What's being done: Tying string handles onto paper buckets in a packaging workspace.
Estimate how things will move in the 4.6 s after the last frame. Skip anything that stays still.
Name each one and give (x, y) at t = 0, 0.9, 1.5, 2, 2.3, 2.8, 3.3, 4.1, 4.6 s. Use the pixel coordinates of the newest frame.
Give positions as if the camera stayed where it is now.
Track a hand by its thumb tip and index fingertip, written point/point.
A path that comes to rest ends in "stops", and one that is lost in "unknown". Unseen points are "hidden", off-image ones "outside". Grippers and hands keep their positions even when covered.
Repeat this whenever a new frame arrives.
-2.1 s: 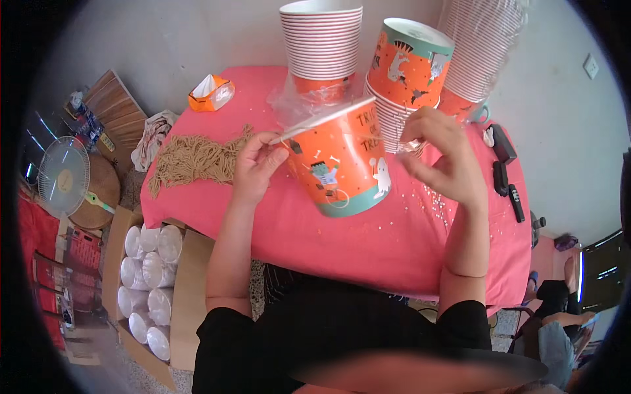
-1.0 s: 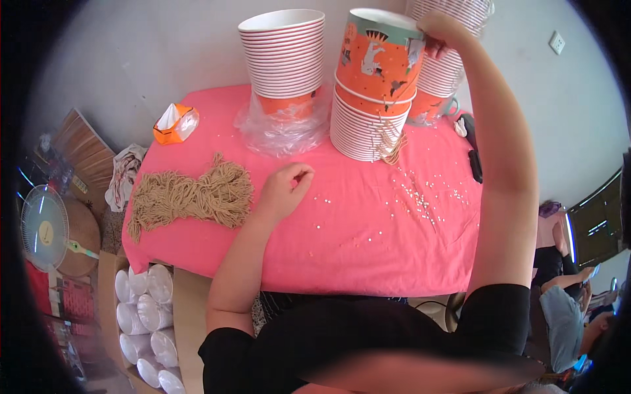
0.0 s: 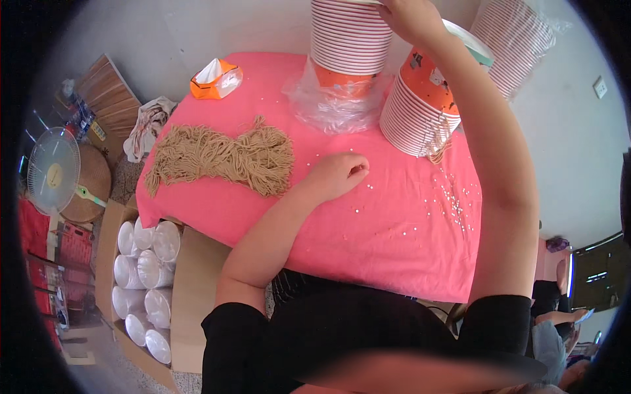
orange Halloween paper bucket: (350, 12) outside (374, 155) (393, 163) (391, 158) (391, 157) (390, 161) (387, 158) (388, 157)
piece of brown twine: hidden hidden hidden hidden hidden hidden (341, 185) (353, 177) (364, 163)
left hand: (364, 174)/(363, 170) (365, 169)/(362, 165) (323, 126)/(321, 121) (286, 139)/(287, 133) (282, 141)/(282, 135) (322, 154)/(322, 149) (346, 186)/(343, 180) (351, 182)/(347, 179) (345, 179)/(339, 173)
right hand: (380, 3)/outside outside (426, 152)/(430, 141) (419, 195)/(423, 184) (418, 190)/(421, 186) (415, 192)/(420, 187) (406, 200)/(410, 192) (376, 173)/(368, 167) (398, 150)/(398, 146)

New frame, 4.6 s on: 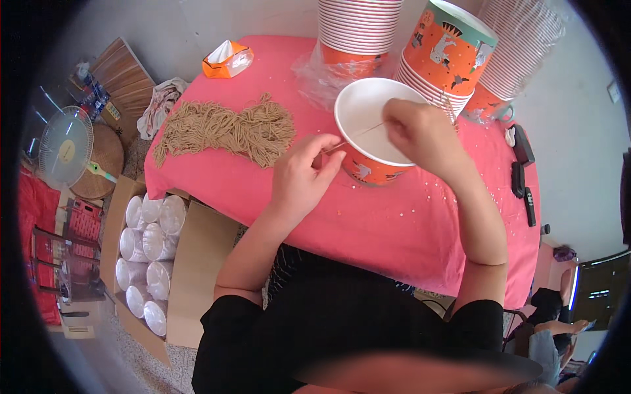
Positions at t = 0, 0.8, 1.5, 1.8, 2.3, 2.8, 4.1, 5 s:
piece of brown twine: (359, 135) (361, 142) (385, 147) (390, 127) (380, 144) (369, 134) (388, 189) (386, 193)
left hand: (339, 151)/(334, 145) (316, 164)/(332, 154) (347, 115)/(353, 115) (366, 139)/(368, 137) (363, 138)/(362, 135) (347, 126)/(346, 123) (358, 156)/(359, 149) (360, 161)/(361, 156)
right hand: (394, 124)/(394, 120) (487, 161)/(488, 149) (413, 149)/(416, 147) (398, 127)/(398, 123) (407, 111)/(410, 107) (381, 143)/(388, 136) (371, 152)/(376, 149) (372, 163)/(373, 165)

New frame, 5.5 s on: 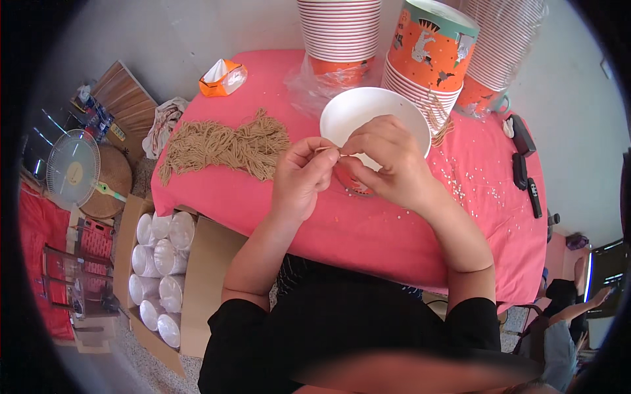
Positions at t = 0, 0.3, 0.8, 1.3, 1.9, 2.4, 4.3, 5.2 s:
piece of brown twine: (343, 157) (343, 154) (344, 154) (373, 186) (366, 178) (363, 181) (367, 136) (393, 123)
left hand: (331, 151)/(334, 147) (331, 155)/(335, 150) (334, 161)/(336, 153) (331, 162)/(334, 154) (325, 157)/(327, 150) (324, 151)/(324, 146) (342, 159)/(337, 156) (359, 189)/(361, 173)
right hand: (351, 162)/(353, 154) (352, 159)/(351, 151) (354, 159)/(354, 151) (359, 153)/(363, 148) (363, 159)/(368, 154) (371, 170)/(371, 167) (388, 141)/(382, 126) (438, 102)/(442, 96)

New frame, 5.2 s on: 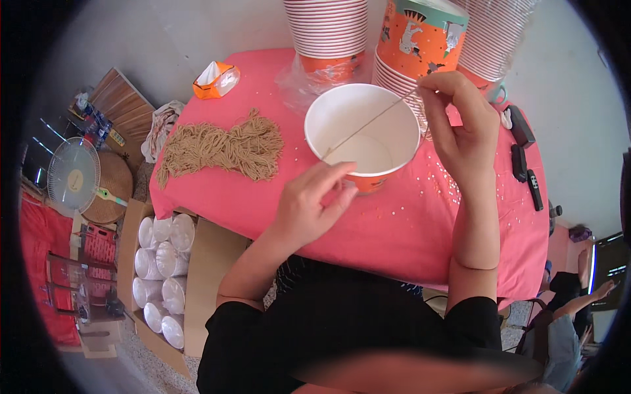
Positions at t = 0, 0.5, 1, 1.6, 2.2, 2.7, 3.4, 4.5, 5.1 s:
orange Halloween paper bucket: (362, 137) (356, 145) (358, 143) (358, 143) (358, 143) (348, 136) (355, 128) (358, 132) (365, 141)
piece of brown twine: (377, 117) (404, 120) (394, 131) (347, 134) (338, 149) (355, 143) (347, 147) (345, 144) (354, 139)
left hand: (348, 186)/(350, 170) (304, 106)/(304, 102) (361, 168)/(369, 166) (325, 174)/(328, 168) (352, 172)/(351, 167) (334, 190)/(334, 182) (318, 199)/(330, 192) (325, 186)/(327, 175) (340, 195)/(349, 186)
right hand: (424, 93)/(427, 87) (421, 129)/(420, 122) (419, 104)/(417, 97) (389, 109)/(390, 99) (373, 159)/(371, 157) (386, 161)/(382, 157) (379, 180)/(379, 177) (367, 195)/(365, 185) (367, 193)/(365, 180)

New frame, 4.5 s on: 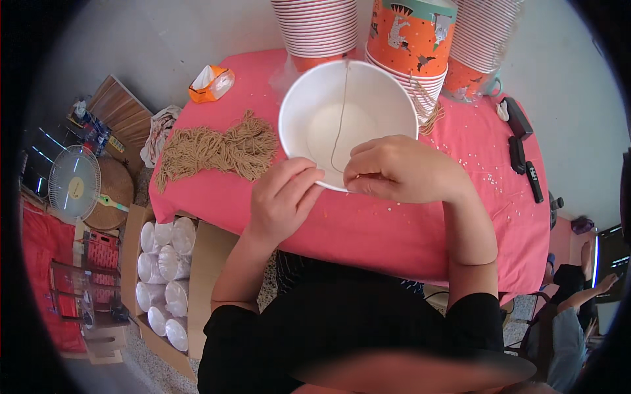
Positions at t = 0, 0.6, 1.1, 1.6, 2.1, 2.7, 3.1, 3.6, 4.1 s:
orange Halloween paper bucket: (348, 128) (356, 136) (354, 137) (358, 136) stops
piece of brown twine: (336, 141) (345, 135) (348, 133) (353, 132) (357, 131) (349, 162) (344, 157) (337, 154) (363, 154)
left hand: (318, 184)/(319, 172) (334, 192)/(342, 183) (340, 191)/(346, 184) (340, 185)/(345, 181) (332, 181)/(327, 178) (317, 151)/(320, 145) (335, 162)/(339, 158) (323, 158)/(331, 155) (327, 170)/(332, 167)
right hand: (359, 191)/(358, 181) (360, 189)/(358, 176) (358, 190)/(355, 179) (362, 188)/(351, 176) (361, 162)/(349, 154) (366, 159)/(364, 155) (349, 148)/(347, 140) (352, 157)/(352, 151) (378, 162)/(379, 156)

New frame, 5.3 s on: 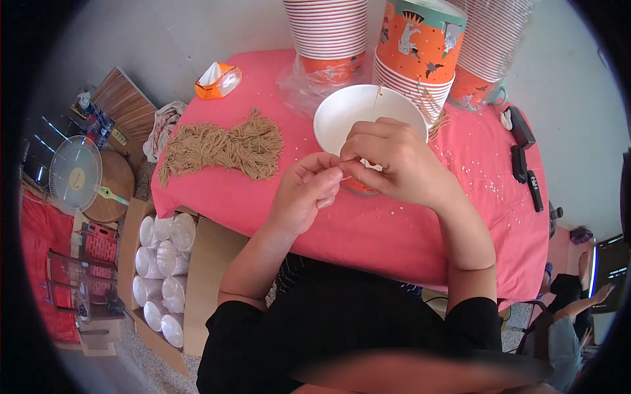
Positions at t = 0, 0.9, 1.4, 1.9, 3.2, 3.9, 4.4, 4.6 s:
piece of brown twine: (375, 116) (371, 123) (342, 169) (334, 171) (338, 157) (343, 153) (341, 155) (357, 138)
left hand: (334, 169)/(344, 161) (340, 173)/(336, 170) (335, 170)/(334, 167) (322, 165)/(327, 162) (325, 163)/(329, 159) (327, 161)/(325, 153) (331, 163)/(327, 159) (330, 168)/(327, 167)
right hand: (350, 167)/(355, 160) (346, 168)/(355, 170) (345, 169)/(360, 174) (344, 169)/(343, 163) (349, 154)/(348, 147) (358, 154)/(355, 144) (361, 161)/(356, 147) (385, 140)/(380, 121)

